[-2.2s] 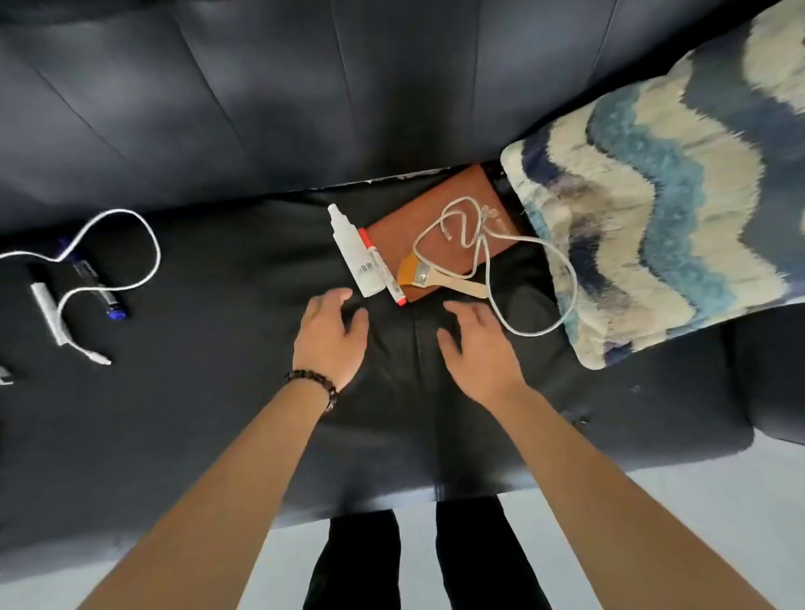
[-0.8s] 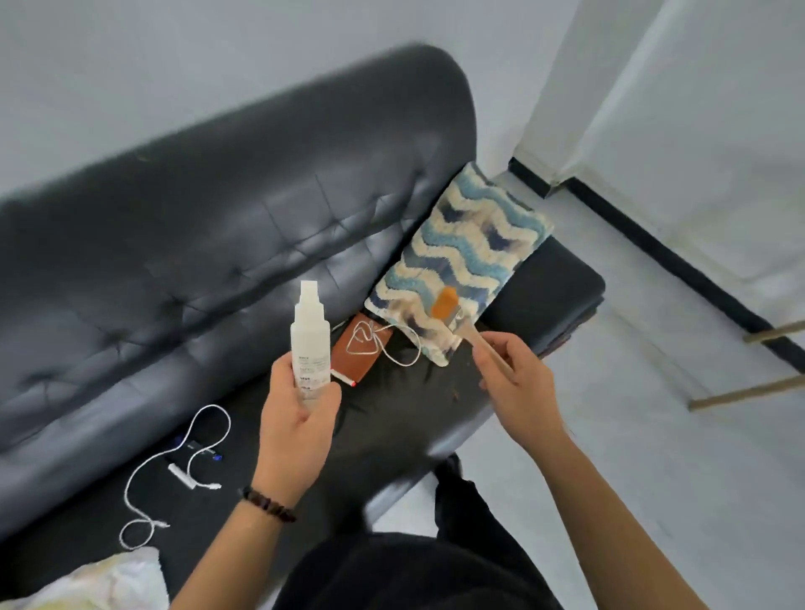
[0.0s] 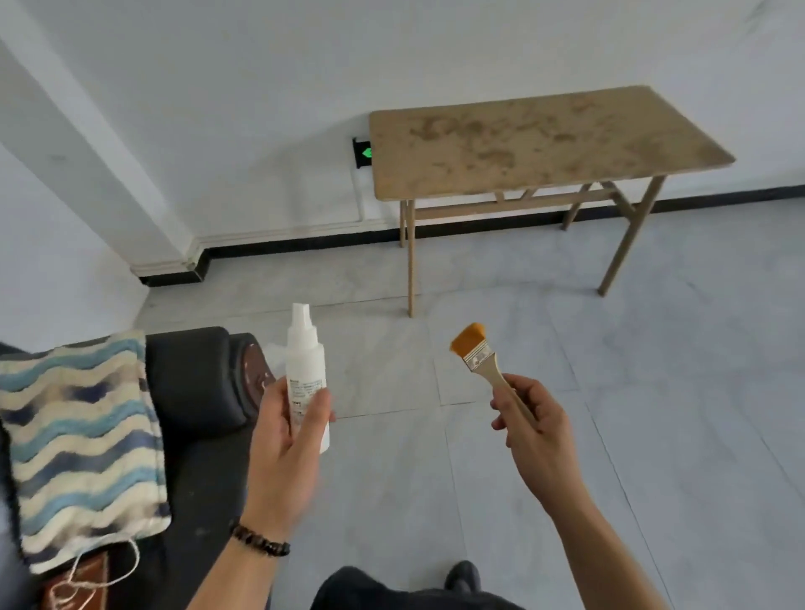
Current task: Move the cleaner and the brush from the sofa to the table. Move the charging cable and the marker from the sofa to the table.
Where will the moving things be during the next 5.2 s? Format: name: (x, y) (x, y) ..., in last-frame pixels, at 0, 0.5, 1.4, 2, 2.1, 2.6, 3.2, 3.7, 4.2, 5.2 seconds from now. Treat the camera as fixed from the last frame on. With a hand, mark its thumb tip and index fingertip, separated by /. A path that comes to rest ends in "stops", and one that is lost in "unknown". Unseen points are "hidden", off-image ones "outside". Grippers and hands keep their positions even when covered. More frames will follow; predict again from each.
white spray bottle: (306, 377) (467, 224) (577, 47) (588, 49) (598, 48) (618, 72) (618, 74) (618, 74) hidden hidden
wooden brush with orange bristles: (487, 369) (570, 239) (626, 74) (627, 66) (635, 68) (631, 90) (628, 94) (628, 94) hidden hidden
left hand: (329, 400)/(321, 385) (472, 241)/(466, 239) (582, 60)/(576, 67) (593, 58)/(586, 60) (604, 57)/(597, 58) (622, 78)/(615, 78) (609, 91)/(596, 93) (575, 131)/(567, 135) (604, 225)/(596, 219) outside
right hand: (500, 391)/(493, 386) (578, 254)/(573, 249) (632, 78)/(629, 76) (632, 66)/(629, 64) (639, 69)/(637, 67) (631, 95)/(634, 91) (636, 101)/(639, 99) (615, 126)/(607, 134) (576, 152)/(559, 153) (270, 452)/(236, 455)

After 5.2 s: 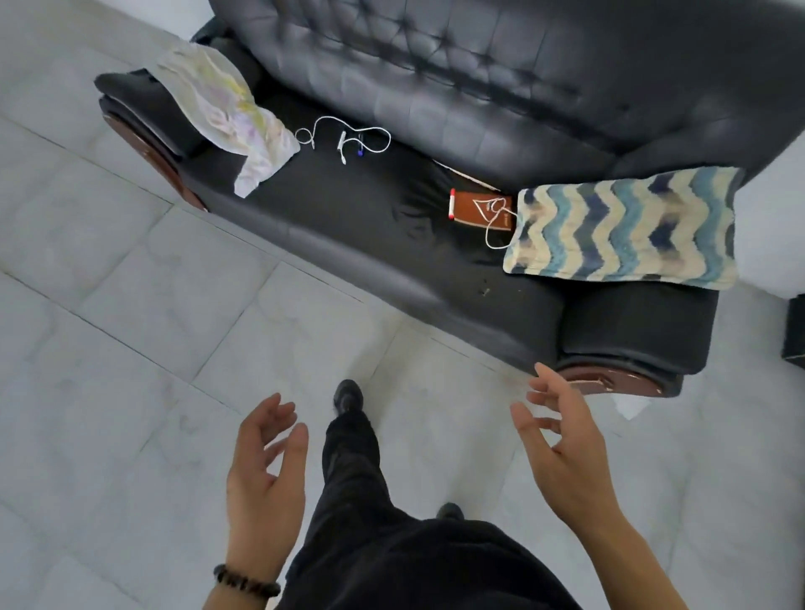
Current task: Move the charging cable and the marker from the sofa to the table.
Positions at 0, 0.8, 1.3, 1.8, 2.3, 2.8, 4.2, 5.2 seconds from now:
red-capped marker: (453, 204) (453, 204) (453, 204) (453, 198) (416, 155) (482, 5) outside hidden
white charging cable: (496, 216) (496, 216) (496, 216) (478, 228) (473, 212) (533, 216) hidden hidden
left hand: (300, 426)/(284, 399) (385, 85)/(387, 67) (441, 181)/(436, 177) (448, 207)/(445, 208) (402, 169)/(411, 163) (459, 48)/(470, 25) outside unknown
right hand: (518, 407)/(533, 370) (509, 150)/(530, 134) (488, 189)/(500, 187) (459, 225)/(466, 232) (447, 207)/(451, 213) (513, 181)/(513, 191) unknown

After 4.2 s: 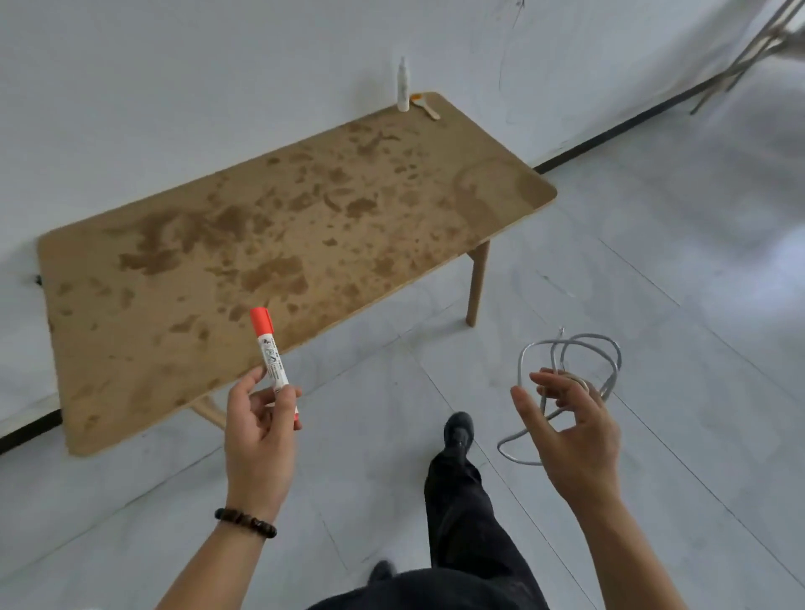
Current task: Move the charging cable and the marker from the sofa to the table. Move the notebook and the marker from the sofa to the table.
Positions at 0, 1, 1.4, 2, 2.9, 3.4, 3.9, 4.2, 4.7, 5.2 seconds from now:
red-capped marker: (273, 363) (375, 100) (387, 114) (401, 95) (403, 115) (403, 115) hidden hidden hidden hidden
white charging cable: (562, 384) (446, 85) (435, 110) (433, 106) (435, 108) (435, 108) hidden hidden hidden hidden
left hand: (289, 387)/(270, 367) (381, 113)/(377, 115) (393, 123)/(388, 125) (413, 96)/(415, 108) (419, 92)/(411, 96) (482, 231)/(470, 220) outside outside unknown
right hand: (517, 395)/(528, 379) (425, 93)/(435, 94) (408, 111)/(419, 103) (414, 108)/(421, 94) (485, 88)/(477, 91) (507, 141)/(484, 152) (570, 328)/(523, 319) (574, 590)/(503, 583) outside unknown

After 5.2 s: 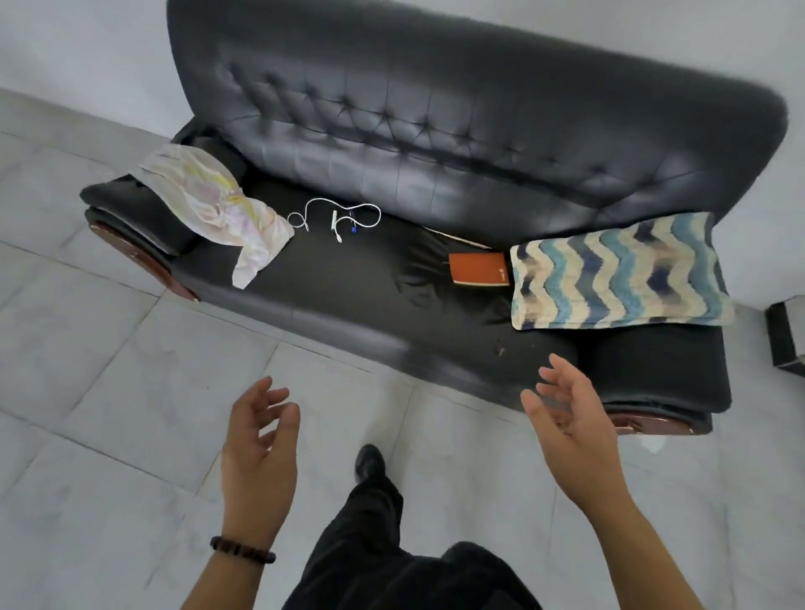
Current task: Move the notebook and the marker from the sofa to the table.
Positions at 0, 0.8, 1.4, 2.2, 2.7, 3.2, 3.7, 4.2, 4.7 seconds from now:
brown notebook: (478, 269) (478, 269) (475, 266) (457, 262) (463, 131) (482, 144) outside outside hidden
black-capped white marker: (335, 218) (335, 218) (337, 215) (355, 227) (343, 65) (366, 85) (525, 255) outside hidden
left hand: (289, 406)/(274, 380) (363, 159)/(357, 144) (347, 215)/(335, 213) (358, 226)/(358, 228) (344, 69)/(346, 67) (360, 98)/(368, 87) (500, 263)/(503, 273) outside unknown
right hand: (526, 399)/(548, 359) (469, 198)/(485, 184) (456, 266)/(474, 278) (457, 266)/(460, 268) (474, 135)/(480, 138) (454, 160)/(479, 144) outside outside unknown

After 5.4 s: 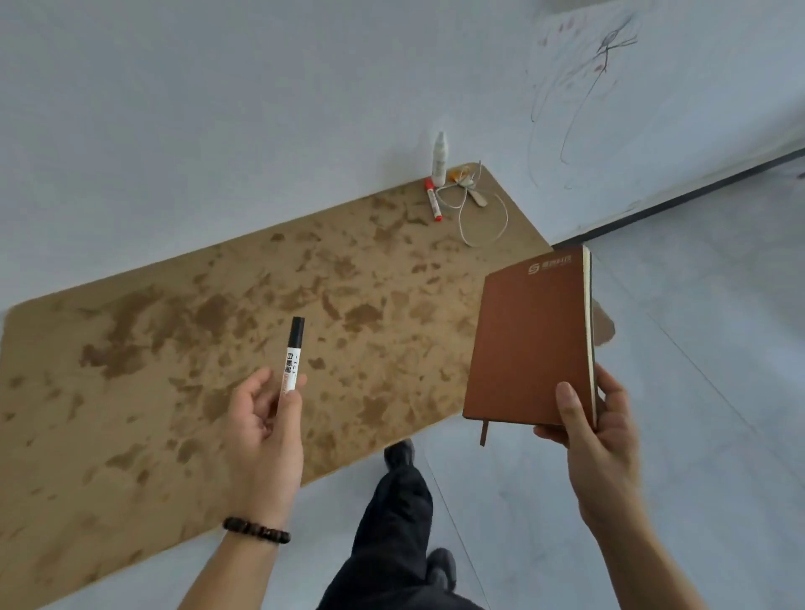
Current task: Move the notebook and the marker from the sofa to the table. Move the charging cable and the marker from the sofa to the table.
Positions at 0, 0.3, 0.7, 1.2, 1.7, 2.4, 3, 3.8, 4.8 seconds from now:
brown notebook: (532, 340) (470, 226) (428, 185) (422, 203) (423, 208) (423, 208) hidden hidden hidden
black-capped white marker: (292, 361) (349, 261) (370, 210) (389, 212) (391, 219) (391, 219) hidden hidden hidden
left hand: (292, 387)/(275, 367) (349, 283)/(344, 266) (373, 222)/(370, 219) (397, 224)/(390, 227) (384, 226)/(365, 227) outside unknown
right hand: (566, 388)/(581, 365) (491, 249)/(500, 233) (449, 199)/(452, 192) (447, 220)/(450, 220) (526, 190)/(516, 186) (530, 412)/(498, 367) unknown

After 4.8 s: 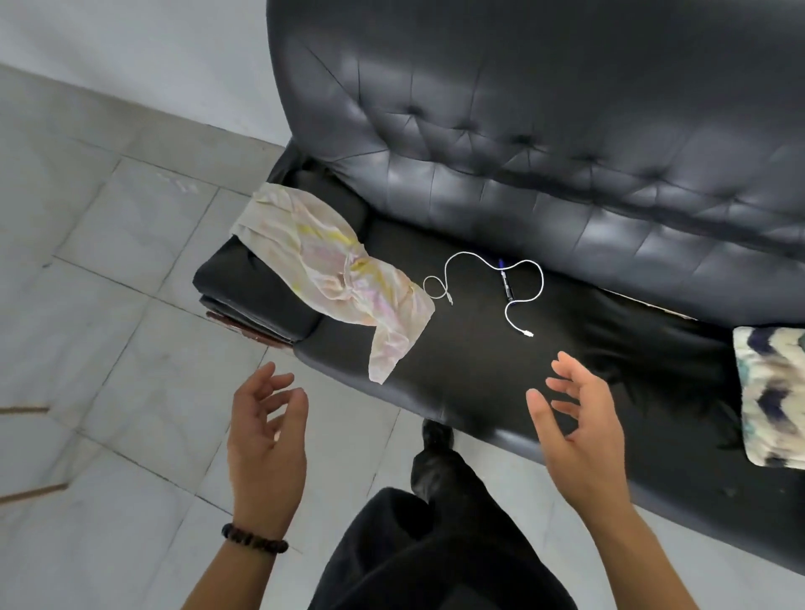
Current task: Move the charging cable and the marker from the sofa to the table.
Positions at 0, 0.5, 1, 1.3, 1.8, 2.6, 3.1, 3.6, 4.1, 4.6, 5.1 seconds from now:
white charging cable: (491, 275) (491, 275) (491, 275) (493, 276) (536, 305) (516, 302) (511, 329) (495, 378) outside hidden hidden
blue marker: (506, 282) (506, 282) (506, 282) (506, 282) (506, 282) (486, 285) (483, 298) (442, 266) (626, 398) hidden hidden
left hand: (296, 392)/(276, 365) (334, 275)/(326, 260) (400, 304)/(391, 280) (400, 301)/(391, 280) (400, 305)/(390, 284) (455, 284)/(472, 257) (471, 296)/(470, 293) (426, 275)/(423, 282) (544, 426)/(547, 416) unknown
right hand: (534, 397)/(555, 357) (440, 292)/(459, 275) (445, 264)/(480, 255) (423, 288)/(441, 276) (500, 299)/(534, 294) (496, 300)/(501, 291) (486, 335)/(520, 324) (496, 361)/(516, 360) outside unknown

